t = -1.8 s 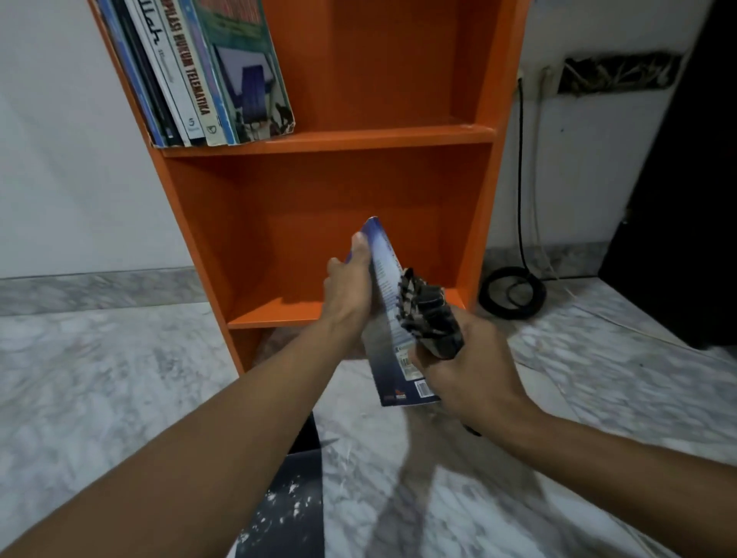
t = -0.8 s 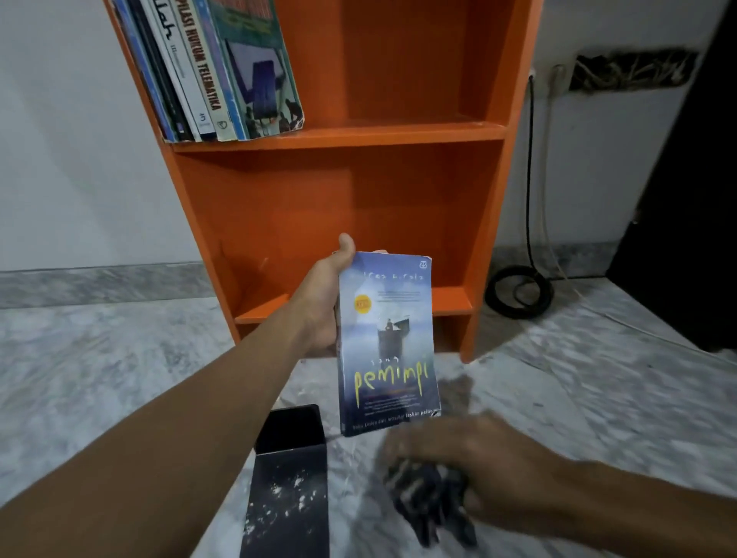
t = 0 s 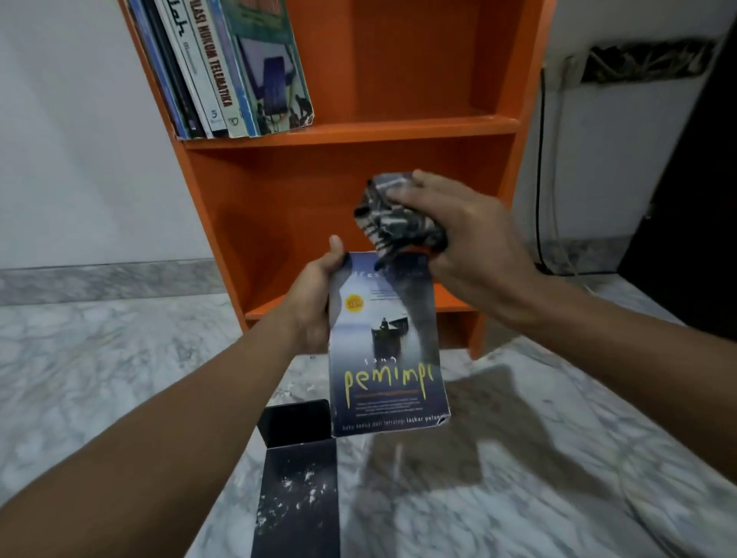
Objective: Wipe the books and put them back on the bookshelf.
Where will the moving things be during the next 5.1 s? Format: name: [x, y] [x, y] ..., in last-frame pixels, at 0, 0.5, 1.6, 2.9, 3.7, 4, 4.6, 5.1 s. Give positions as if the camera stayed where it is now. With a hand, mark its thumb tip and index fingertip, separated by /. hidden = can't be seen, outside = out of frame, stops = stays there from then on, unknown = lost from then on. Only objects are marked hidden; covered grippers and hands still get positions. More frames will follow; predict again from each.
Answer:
blue Sang Pemimpi paperback: [386, 342] [386, 293] [378, 321] [288, 48] [251, 61] [250, 60] [259, 57] [282, 76]
black and white plaid rag: [395, 219] [434, 494] [430, 485] stops
left hand: [339, 236]/[392, 264] [327, 199]/[356, 230] [341, 242]/[356, 272] [289, 87]/[270, 99] [279, 86]/[267, 93] [283, 83]/[279, 103] [290, 100]/[285, 113] [316, 215]/[308, 214]
right hand: [421, 255]/[393, 193] [459, 484]/[428, 470] [401, 315]/[393, 317] [316, 35]/[319, 51] [289, 80]/[290, 75] [293, 84]/[299, 73] [315, 95]/[328, 86] [355, 122]/[351, 115]

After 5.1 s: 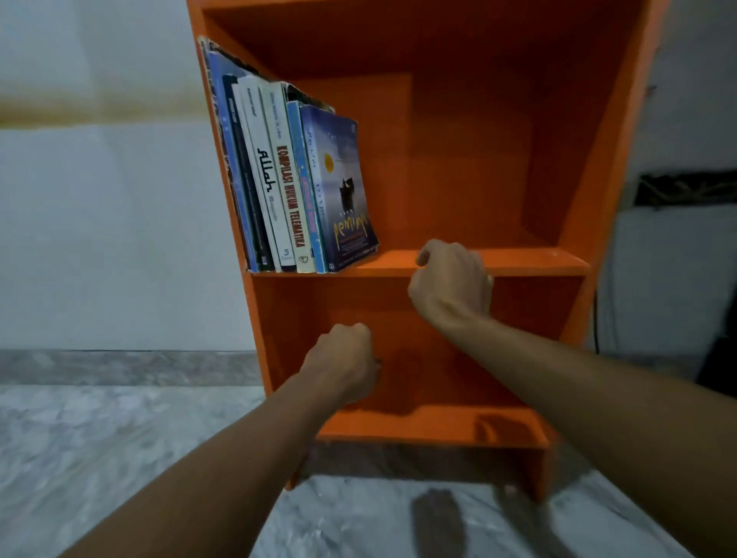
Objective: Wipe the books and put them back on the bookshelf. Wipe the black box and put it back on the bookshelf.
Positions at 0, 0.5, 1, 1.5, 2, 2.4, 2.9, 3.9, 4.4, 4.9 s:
black and white plaid rag: outside outside outside outside outside [527, 502] outside [510, 428] [484, 507] [481, 531]
black L-shaped metal bookend (box): outside outside outside outside outside [441, 542] [484, 503] [483, 521] [449, 527] [454, 525]
left hand: [376, 356]/[367, 353] [432, 496]/[404, 473] outside outside [342, 514]/[339, 529] [381, 468]/[368, 506] [397, 431]/[399, 480] [427, 456]/[422, 503] [404, 453]/[405, 511] [397, 447]/[396, 513]
right hand: [422, 268]/[417, 260] [477, 478]/[480, 465] outside outside outside [547, 535]/[550, 513] outside [505, 442]/[524, 440] [471, 477]/[479, 485] [468, 496]/[475, 512]

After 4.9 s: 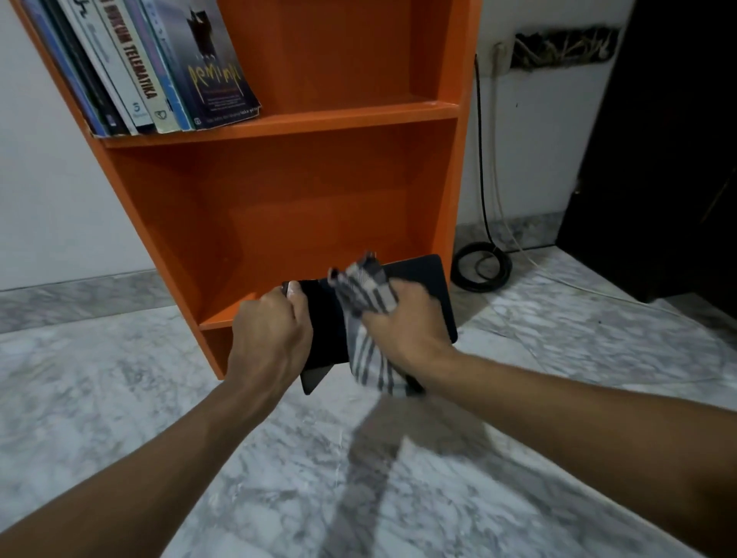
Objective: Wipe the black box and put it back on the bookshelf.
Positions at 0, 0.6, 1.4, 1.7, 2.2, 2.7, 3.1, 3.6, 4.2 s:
black and white plaid rag: [368, 322] [350, 267] [329, 331] [401, 286] [441, 293] [366, 371] [377, 443] [398, 305] [425, 299]
black L-shaped metal bookend (box): [343, 316] [388, 308] [386, 289] [352, 293] [349, 299] [333, 313] [333, 305] [349, 324] [315, 296]
left hand: [290, 274]/[295, 322] [290, 264]/[296, 317] [295, 278]/[298, 294] [326, 262]/[334, 287] [311, 269]/[319, 283] [296, 275]/[300, 295] [297, 262]/[302, 284] [348, 250]/[352, 269] [240, 246]/[268, 256]
right hand: [361, 307]/[366, 315] [350, 284]/[343, 260] [324, 365]/[323, 316] [381, 286]/[383, 279] [429, 289]/[436, 280] [402, 397]/[368, 364] [392, 417]/[363, 406] [400, 313]/[426, 296] [414, 301]/[432, 288]

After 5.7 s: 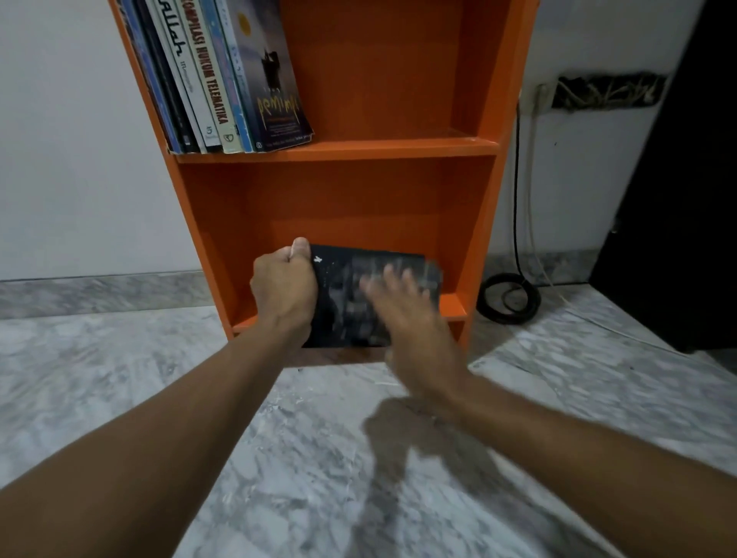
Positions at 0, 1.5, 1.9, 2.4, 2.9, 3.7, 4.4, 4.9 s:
blue Sang Pemimpi paperback: [269, 69] [269, 69] [269, 69] [269, 69] [269, 69] [269, 69] [296, 25] [274, 19]
black and white plaid rag: [380, 297] [364, 459] [360, 529] [366, 519] stops
black L-shaped metal bookend (box): [348, 296] [358, 309] [347, 335] [335, 347] [315, 239] [313, 29] [357, 41] [324, 52]
row of assorted books: [188, 71] [188, 71] [188, 71] [188, 71] [188, 71] outside [219, 5] [206, 4]
left hand: [294, 235]/[314, 268] [278, 259]/[302, 275] [282, 287]/[299, 304] [279, 298]/[293, 315] [286, 144]/[295, 180] [188, 5]/[140, 5] [268, 32]/[164, 17] unknown
right hand: [408, 330]/[370, 266] [388, 462]/[372, 443] [360, 535]/[360, 493] [349, 390]/[346, 377] [330, 312]/[351, 187] [297, 79]/[347, 23] [340, 82]/[350, 39] [303, 95]/[325, 57]

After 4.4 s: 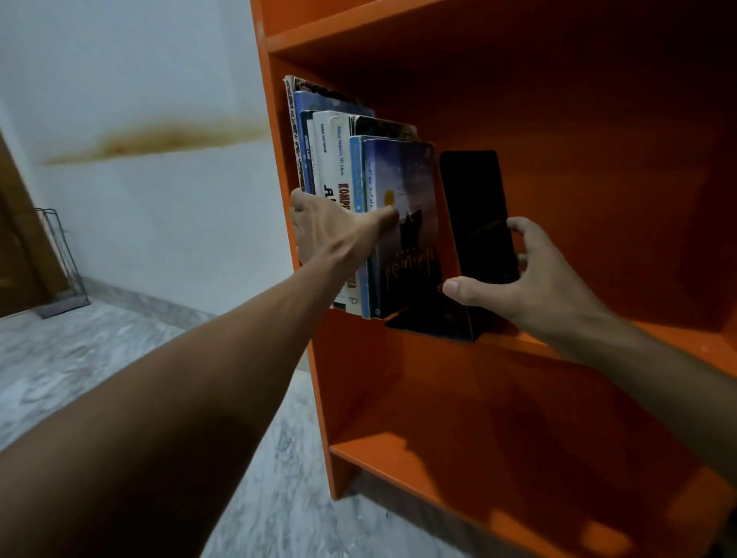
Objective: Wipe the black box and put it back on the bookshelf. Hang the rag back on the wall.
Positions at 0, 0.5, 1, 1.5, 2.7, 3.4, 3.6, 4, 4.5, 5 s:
blue Sang Pemimpi paperback: [403, 227] [386, 216] [371, 206] [355, 213] [360, 238] stops
black L-shaped metal bookend (box): [478, 244] [438, 244] [397, 236] [387, 236] [397, 253] [397, 253] [397, 253] [397, 253] [397, 253] hidden
row of assorted books: [334, 207] [327, 204] [321, 201] [313, 203] [346, 218] stops
right hand: [449, 285]/[490, 212] [408, 284]/[461, 221] [384, 251]/[404, 246] [378, 264]/[393, 249] [443, 502]/[443, 506] outside outside outside outside outside

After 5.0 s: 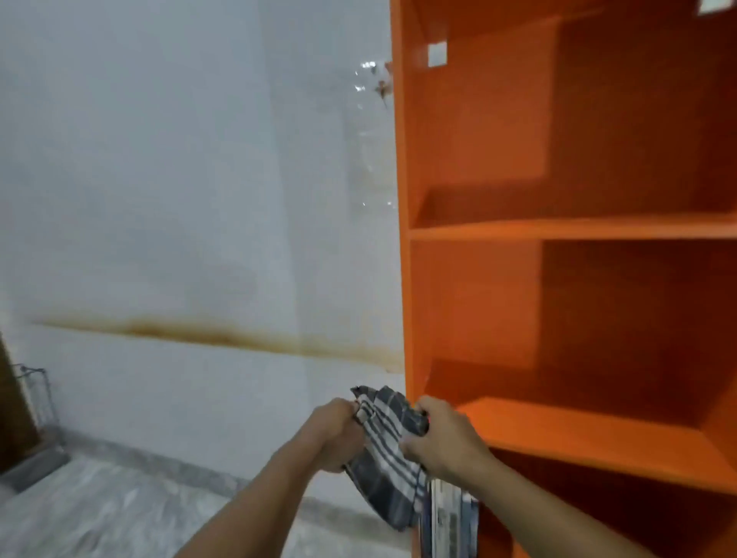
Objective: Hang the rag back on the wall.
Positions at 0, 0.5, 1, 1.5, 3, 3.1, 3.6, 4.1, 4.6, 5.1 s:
black and white plaid rag: [386, 453] [226, 68] [293, 138] [328, 121] [355, 131] [362, 133] [360, 116] [369, 116] [365, 140] [370, 152]
left hand: [354, 428]/[361, 435] [189, 43]/[182, 39] [273, 132]/[271, 128] [303, 89]/[320, 117] [356, 100]/[352, 106] [357, 107]/[354, 110] [355, 102]/[356, 100] [365, 84]/[372, 84] [362, 101]/[361, 97] [362, 126]/[373, 119]
right hand: [399, 437]/[407, 425] [274, 55]/[286, 80] [317, 98]/[313, 93] [338, 84]/[344, 73] [359, 110]/[368, 120] [375, 109]/[379, 113] [383, 80]/[382, 79] [393, 97]/[381, 81] [378, 81]/[386, 83] [372, 92]/[384, 99]

